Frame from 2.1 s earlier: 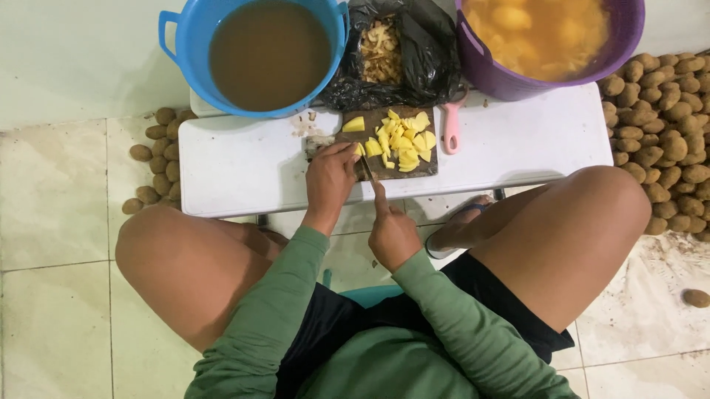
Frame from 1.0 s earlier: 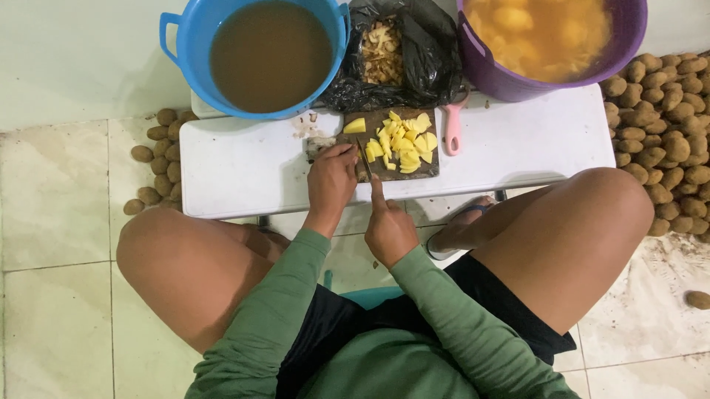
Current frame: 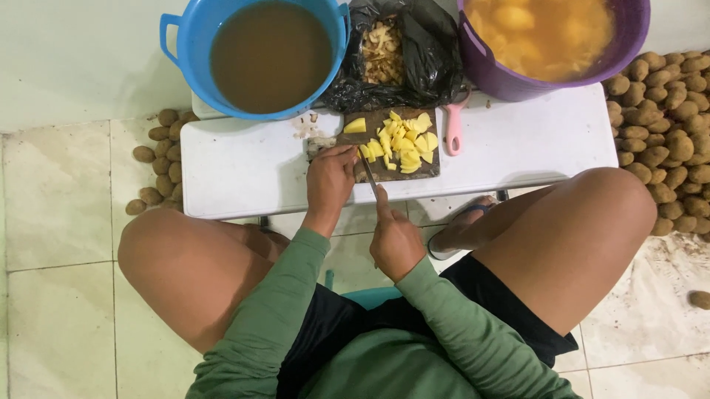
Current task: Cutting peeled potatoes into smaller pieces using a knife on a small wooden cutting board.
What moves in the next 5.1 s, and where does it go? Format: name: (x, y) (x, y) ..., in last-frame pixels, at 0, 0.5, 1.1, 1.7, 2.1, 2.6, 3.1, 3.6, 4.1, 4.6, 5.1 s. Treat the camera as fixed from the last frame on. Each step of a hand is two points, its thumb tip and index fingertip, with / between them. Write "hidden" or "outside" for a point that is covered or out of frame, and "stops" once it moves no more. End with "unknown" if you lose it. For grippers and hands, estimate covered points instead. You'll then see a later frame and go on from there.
right hand: (384, 225)/(381, 187) (376, 214)/(374, 174) (395, 231)/(391, 193) (379, 223)/(377, 184) (378, 219)/(376, 180) (388, 227)/(383, 191) (373, 215)/(371, 178) (391, 240)/(384, 201) (385, 227)/(381, 190) (372, 216)/(370, 178) (391, 231)/(384, 194)

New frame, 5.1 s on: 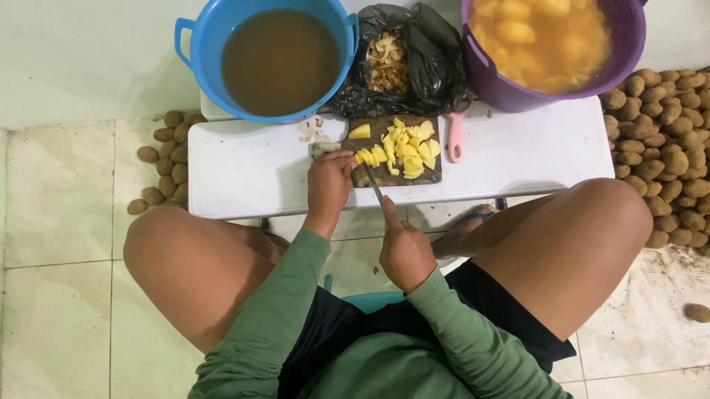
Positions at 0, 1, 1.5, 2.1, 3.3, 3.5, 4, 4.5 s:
small kitchen knife: (378, 194) (376, 200) (372, 192) (370, 196) (375, 183) (374, 185) (360, 188) (376, 178)
left hand: (353, 162)/(354, 160) (353, 162)/(355, 159) (350, 162)/(352, 159) (351, 162)/(351, 159) (349, 163)/(351, 160) (350, 163)/(350, 159) (339, 160)/(339, 156) (346, 143)/(345, 126)
right hand: (393, 234)/(388, 198) (391, 243)/(385, 205) (382, 235)/(379, 196) (382, 241)/(378, 201) (384, 223)/(381, 184) (384, 222)/(380, 185) (374, 228)/(366, 191) (382, 215)/(383, 180)

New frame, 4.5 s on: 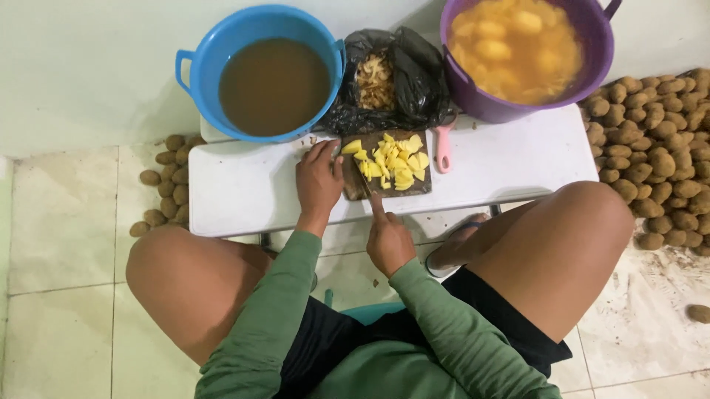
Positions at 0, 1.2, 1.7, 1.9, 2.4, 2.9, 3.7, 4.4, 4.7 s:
small kitchen knife: (368, 191) (381, 190) (367, 174) (374, 174) (374, 165) (376, 176) (384, 190) (371, 183) (370, 184)
peeled potato wedge: (352, 147) (340, 155) (345, 164) (346, 164) (346, 165) (346, 165) (353, 167) stops
left hand: (338, 158)/(337, 142) (337, 158)/(344, 146) (345, 171)/(346, 157) (346, 171)/(346, 156) (345, 173)/(346, 158) (346, 173)/(346, 157) (348, 172)/(353, 165) (355, 171)/(353, 161) (355, 169)/(354, 160)
right hand: (376, 225)/(375, 192) (393, 219)/(386, 192) (372, 202)/(373, 175) (374, 208)/(379, 176) (365, 198)/(376, 164) (371, 190)/(383, 167) (389, 213)/(394, 188) (382, 218)/(379, 184) (378, 218)/(376, 186)

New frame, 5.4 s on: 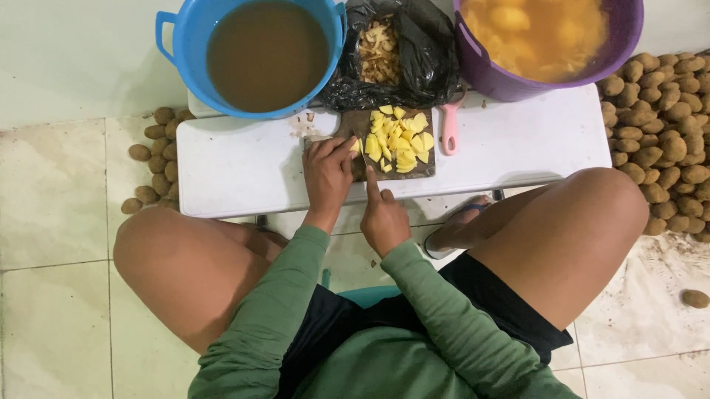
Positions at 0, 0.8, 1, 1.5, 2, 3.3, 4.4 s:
small kitchen knife: (366, 167) (372, 174) (368, 168) (366, 175) (375, 180) (376, 185) (370, 190)
right hand: (373, 206)/(371, 170) (381, 208)/(379, 172) (378, 205)/(376, 169) (373, 213)/(372, 176) (387, 220)/(383, 182) (390, 227)/(384, 189) (383, 234)/(378, 195)

